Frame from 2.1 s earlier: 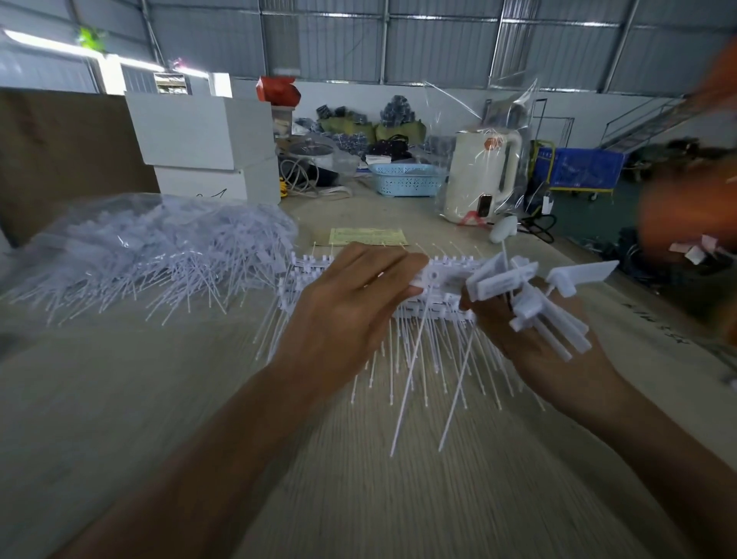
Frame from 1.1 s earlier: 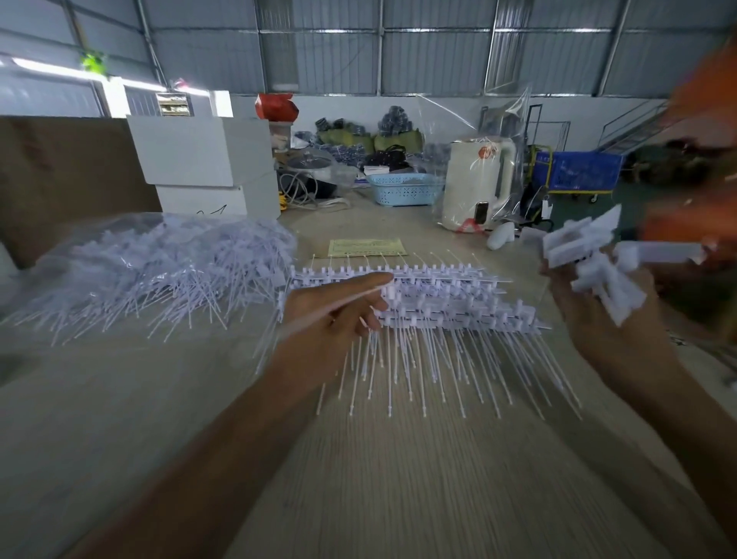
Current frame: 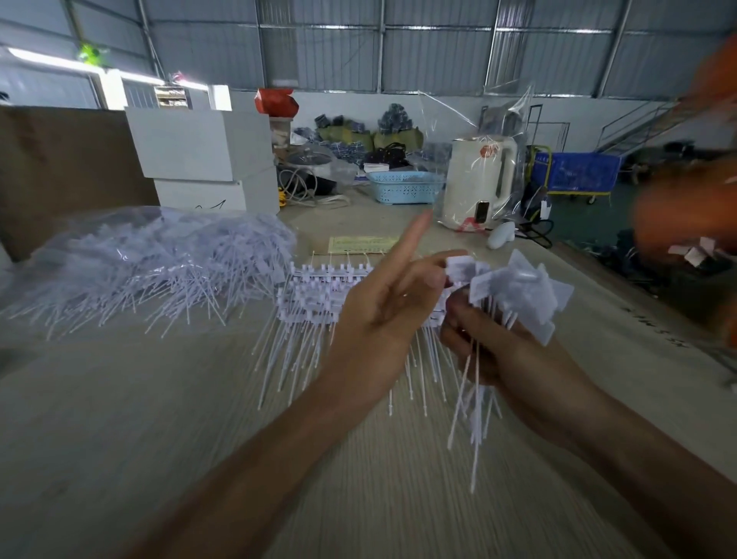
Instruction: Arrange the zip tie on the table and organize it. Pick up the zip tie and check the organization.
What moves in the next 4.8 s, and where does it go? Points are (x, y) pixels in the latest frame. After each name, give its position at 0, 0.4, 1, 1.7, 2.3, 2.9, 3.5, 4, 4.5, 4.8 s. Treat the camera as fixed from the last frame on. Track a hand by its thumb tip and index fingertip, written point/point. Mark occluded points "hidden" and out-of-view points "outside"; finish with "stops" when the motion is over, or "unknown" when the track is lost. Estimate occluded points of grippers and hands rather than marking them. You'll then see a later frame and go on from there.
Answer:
bunch of white tagged zip ties: (504, 309) (539, 301) (556, 300) (552, 299) (341, 251) (130, 318) (120, 270) hidden hidden hidden
clear plastic bag of zip ties: (159, 264) (159, 264) (159, 264) (159, 264) (159, 264) (159, 264) (138, 254) (161, 256) (159, 259) (143, 262)
left hand: (440, 274)/(429, 219) (436, 294)/(435, 272) (511, 371)/(502, 347) (487, 345)/(498, 365) (299, 276)/(297, 314) (69, 342)/(56, 376) (102, 283)/(113, 319) (123, 234)/(124, 238) (129, 217)/(135, 225) (140, 251)/(143, 260)
right hand: (451, 295)/(465, 339) (483, 272)/(476, 307) (517, 253)/(467, 292) (517, 255)/(461, 304) (425, 341)/(404, 336) (220, 305)/(214, 292) (173, 181)/(198, 207) (178, 172)/(199, 194) (165, 184)/(185, 203) (163, 220)/(175, 225)

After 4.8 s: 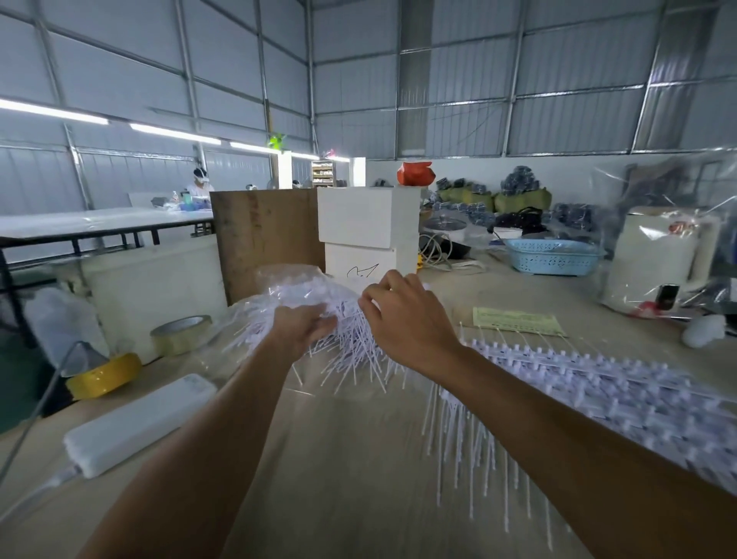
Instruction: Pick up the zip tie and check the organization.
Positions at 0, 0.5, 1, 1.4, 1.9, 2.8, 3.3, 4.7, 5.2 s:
clear plastic bag of zip ties: (317, 317) (333, 323) stops
strip of joined white zip ties: hidden hidden (605, 432) (618, 416) (639, 402) (606, 405) (627, 404) (650, 305) (666, 381)
left hand: (327, 312)/(325, 319) (440, 369)/(433, 403) (467, 403)/(446, 409) (462, 383)/(455, 398) (451, 370)/(448, 379) (469, 356)/(477, 350) (493, 340)/(495, 318) (546, 297)/(554, 281) (569, 358)/(580, 357)
right hand: (367, 295)/(370, 297) (526, 396)/(519, 397) outside outside outside outside outside outside outside/(735, 347)

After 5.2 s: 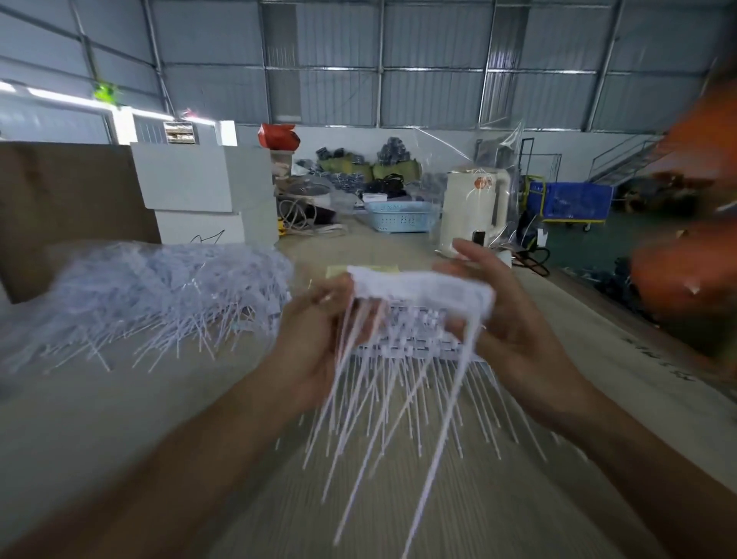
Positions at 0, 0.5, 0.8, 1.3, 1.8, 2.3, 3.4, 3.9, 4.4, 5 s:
strip of joined white zip ties: (415, 294) (412, 236) (408, 328) (394, 380) (333, 383) (308, 410) (293, 416) (290, 414) (312, 398) (305, 415)
left hand: (353, 289)/(365, 287) (351, 297)/(363, 305) (277, 278)/(279, 287) (273, 321)/(255, 341) (427, 392)/(425, 347) (431, 389)/(428, 372) (433, 368)/(419, 381) (450, 390)/(444, 374) (440, 389)/(433, 354) (404, 401)/(424, 388)
right hand: (449, 319)/(449, 257) (482, 286)/(466, 278) (506, 314)/(496, 323) (526, 381)/(511, 382) (451, 378)/(439, 366) (460, 363)/(468, 380) (451, 343)/(437, 339) (486, 340)/(460, 355) (448, 357)/(445, 380) (450, 376)/(448, 382)

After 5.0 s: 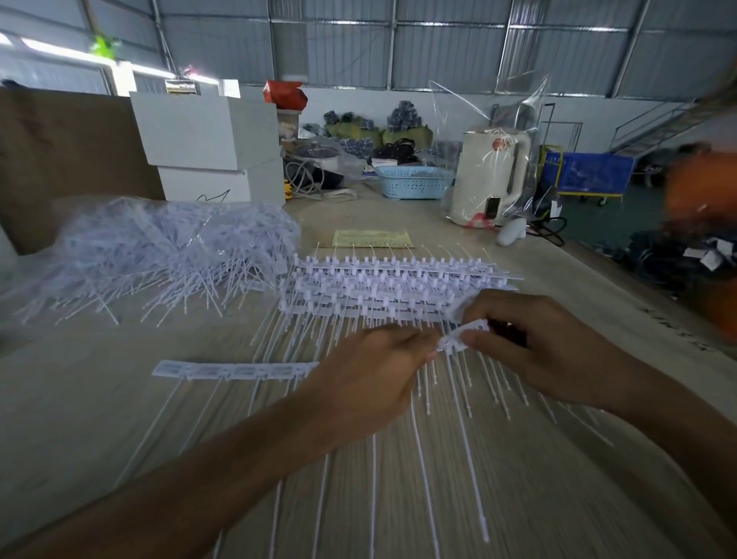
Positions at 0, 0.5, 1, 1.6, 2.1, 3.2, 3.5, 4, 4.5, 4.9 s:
bunch of white tagged zip ties: (463, 305) (480, 293) (474, 308) (467, 304) (469, 297) (458, 297) (454, 297) (466, 293) (504, 282) (483, 301)
left hand: (413, 360)/(435, 347) (437, 346)/(435, 329) (433, 344)/(432, 326) (434, 331)/(432, 310) (441, 317)/(427, 333) (418, 334)/(442, 311) (424, 347)/(429, 324) (426, 339)/(429, 334) (431, 356)/(432, 343) (422, 328)/(428, 306)
right hand: (463, 335)/(461, 342) (470, 324)/(464, 275) (470, 324)/(460, 344) (468, 302)/(492, 339) (473, 281)/(493, 329) (439, 311)/(452, 362) (444, 316)/(459, 354) (455, 319)/(483, 350) (493, 289)/(534, 324) (469, 303)/(487, 340)

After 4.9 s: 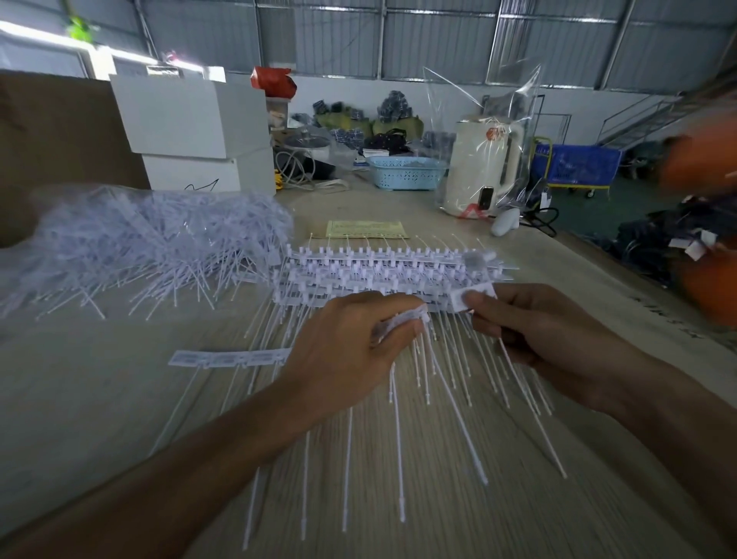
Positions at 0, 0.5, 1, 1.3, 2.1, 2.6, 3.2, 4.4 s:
strip of joined white zip ties: (297, 355) (300, 353) (305, 352) (316, 348) (330, 342) (324, 349) (326, 344) (328, 343)
bunch of white tagged zip ties: (481, 288) (486, 255) (506, 245) (470, 262) (469, 269) (458, 291) (472, 294) (495, 253)
left hand: (420, 315)/(426, 294) (401, 323)/(416, 297) (410, 327)/(422, 298) (419, 326)/(422, 309) (421, 329)/(429, 306) (416, 331)/(422, 328) (423, 338)/(424, 324) (411, 331)/(434, 296)
right hand: (468, 290)/(485, 327) (476, 275)/(469, 294) (499, 248)/(476, 322) (462, 275)/(452, 319) (448, 295)/(465, 337) (451, 316)/(464, 357) (468, 303)/(481, 347) (479, 284)/(476, 314)

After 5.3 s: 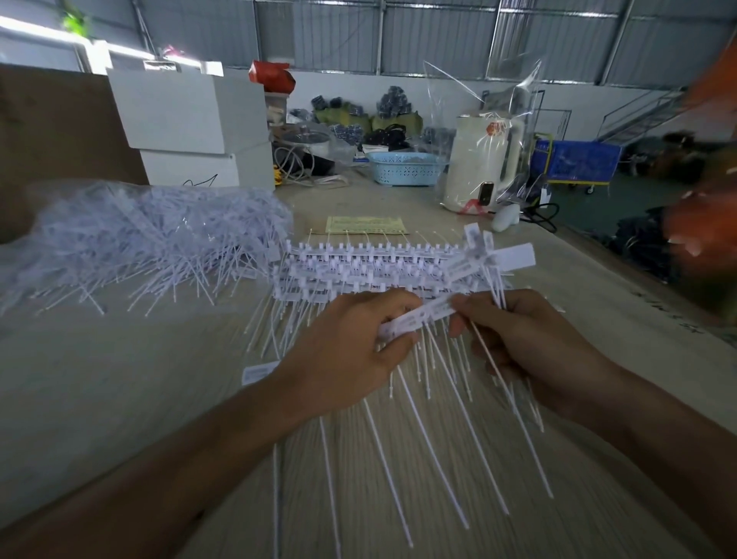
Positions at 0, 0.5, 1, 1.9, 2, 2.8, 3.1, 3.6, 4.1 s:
strip of joined white zip ties: (351, 343) (348, 335) (350, 339) (341, 312) (342, 310) (372, 322) (374, 322) (379, 324) (397, 322)
bunch of white tagged zip ties: (486, 265) (504, 251) (474, 282) (446, 300) (465, 266) (489, 252) (531, 254) (572, 255) (496, 287)
left hand: (416, 331)/(424, 308) (415, 308)/(415, 314) (424, 322)/(423, 322) (402, 301)/(409, 307) (406, 302)/(417, 287) (419, 311)/(427, 278) (419, 313)/(427, 278) (427, 319)/(427, 290) (430, 318)/(427, 289)
right hand: (452, 291)/(450, 332) (450, 295)/(449, 330) (457, 305)/(474, 348) (444, 368)/(473, 402) (458, 307)/(479, 344) (478, 269)/(474, 305) (497, 259)/(464, 279) (498, 253)/(489, 280) (454, 305)/(468, 327)

